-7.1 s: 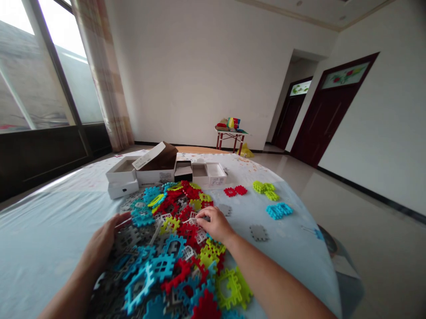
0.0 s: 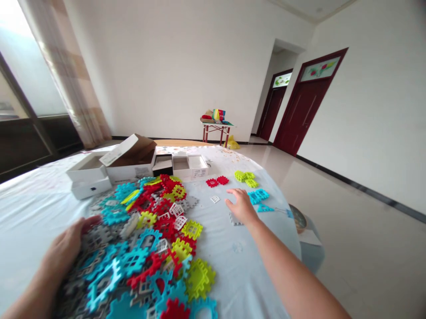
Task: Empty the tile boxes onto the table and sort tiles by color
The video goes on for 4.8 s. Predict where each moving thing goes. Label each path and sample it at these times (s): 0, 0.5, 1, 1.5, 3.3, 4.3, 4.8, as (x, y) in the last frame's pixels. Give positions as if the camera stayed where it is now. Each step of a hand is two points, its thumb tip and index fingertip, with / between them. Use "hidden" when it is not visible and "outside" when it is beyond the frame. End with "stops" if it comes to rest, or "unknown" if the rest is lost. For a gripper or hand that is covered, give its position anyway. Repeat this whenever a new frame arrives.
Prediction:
blue door frame tile: (203, 311) (203, 311) (203, 311) outside (259, 194) stops
blue triangular tile: hidden hidden hidden (190, 221) (190, 221) (197, 216) (251, 199)
solid red square tile: (175, 311) outside (174, 274) (188, 258) stops
right hand: (226, 200)/(225, 192) (168, 318)/(154, 263) (164, 296)/(161, 251) outside/(191, 307) (232, 191)/(232, 184) (202, 211)/(195, 208) (255, 196)/(248, 198)

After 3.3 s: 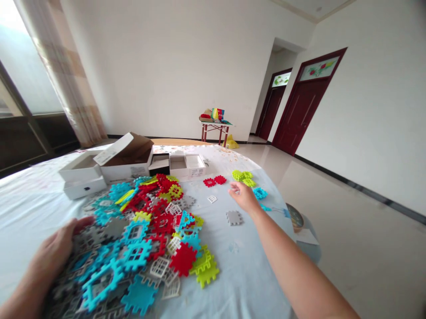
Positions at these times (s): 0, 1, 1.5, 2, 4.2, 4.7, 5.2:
blue triangular tile: (266, 208) (266, 208) (266, 208) (266, 208) (266, 208) (253, 208) (260, 207)
blue triangular tile: (186, 220) (193, 216) (249, 199) (255, 203) (255, 203) (252, 206) (260, 206)
right hand: (229, 190)/(230, 184) (198, 211)/(192, 208) (252, 196)/(245, 198) (215, 211)/(212, 205) (269, 187)/(267, 186) (250, 210)/(247, 208) (213, 217)/(208, 213)

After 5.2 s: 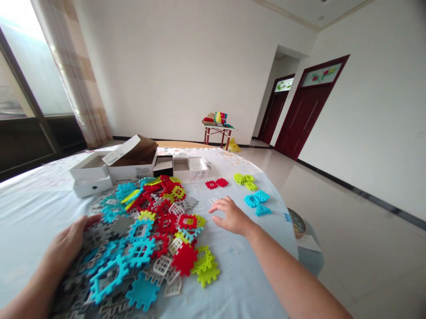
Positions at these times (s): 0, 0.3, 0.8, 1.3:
red square frame tile: (188, 222) (188, 221) (201, 202) (212, 184)
right hand: (215, 218)/(210, 214) (188, 230)/(185, 216) (200, 210)/(200, 195) (208, 183)/(215, 176)

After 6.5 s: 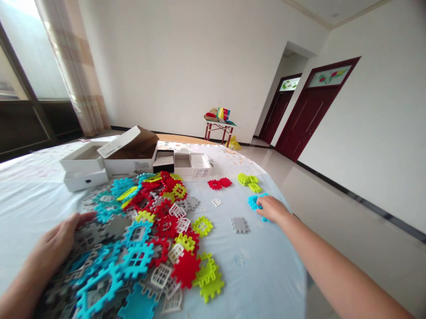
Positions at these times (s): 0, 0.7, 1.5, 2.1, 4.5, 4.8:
solid red square tile: (186, 269) (188, 249) (215, 184) stops
green square window tile: (202, 226) (202, 226) (202, 226) (202, 226) (253, 184) (254, 187)
right hand: (259, 209)/(257, 207) (183, 275)/(177, 235) (213, 183)/(218, 177) (212, 193)/(211, 191) (252, 185)/(255, 178) (218, 198)/(216, 191)

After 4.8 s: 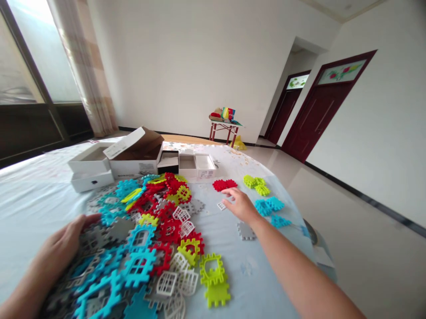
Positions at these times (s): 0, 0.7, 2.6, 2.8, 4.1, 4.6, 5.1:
green square frame tile: (189, 250) hidden (249, 193) (251, 193) stops
solid green square tile: hidden (190, 234) (186, 252) stops
red square window tile: (195, 243) (195, 243) (195, 243) (195, 243) (213, 216) (232, 185) (229, 184)
right hand: (225, 201)/(222, 194) (194, 240)/(199, 229) (246, 200)/(243, 195) (249, 198)/(245, 195) (210, 228)/(210, 209) (229, 191)/(232, 183) (229, 190)/(228, 184)

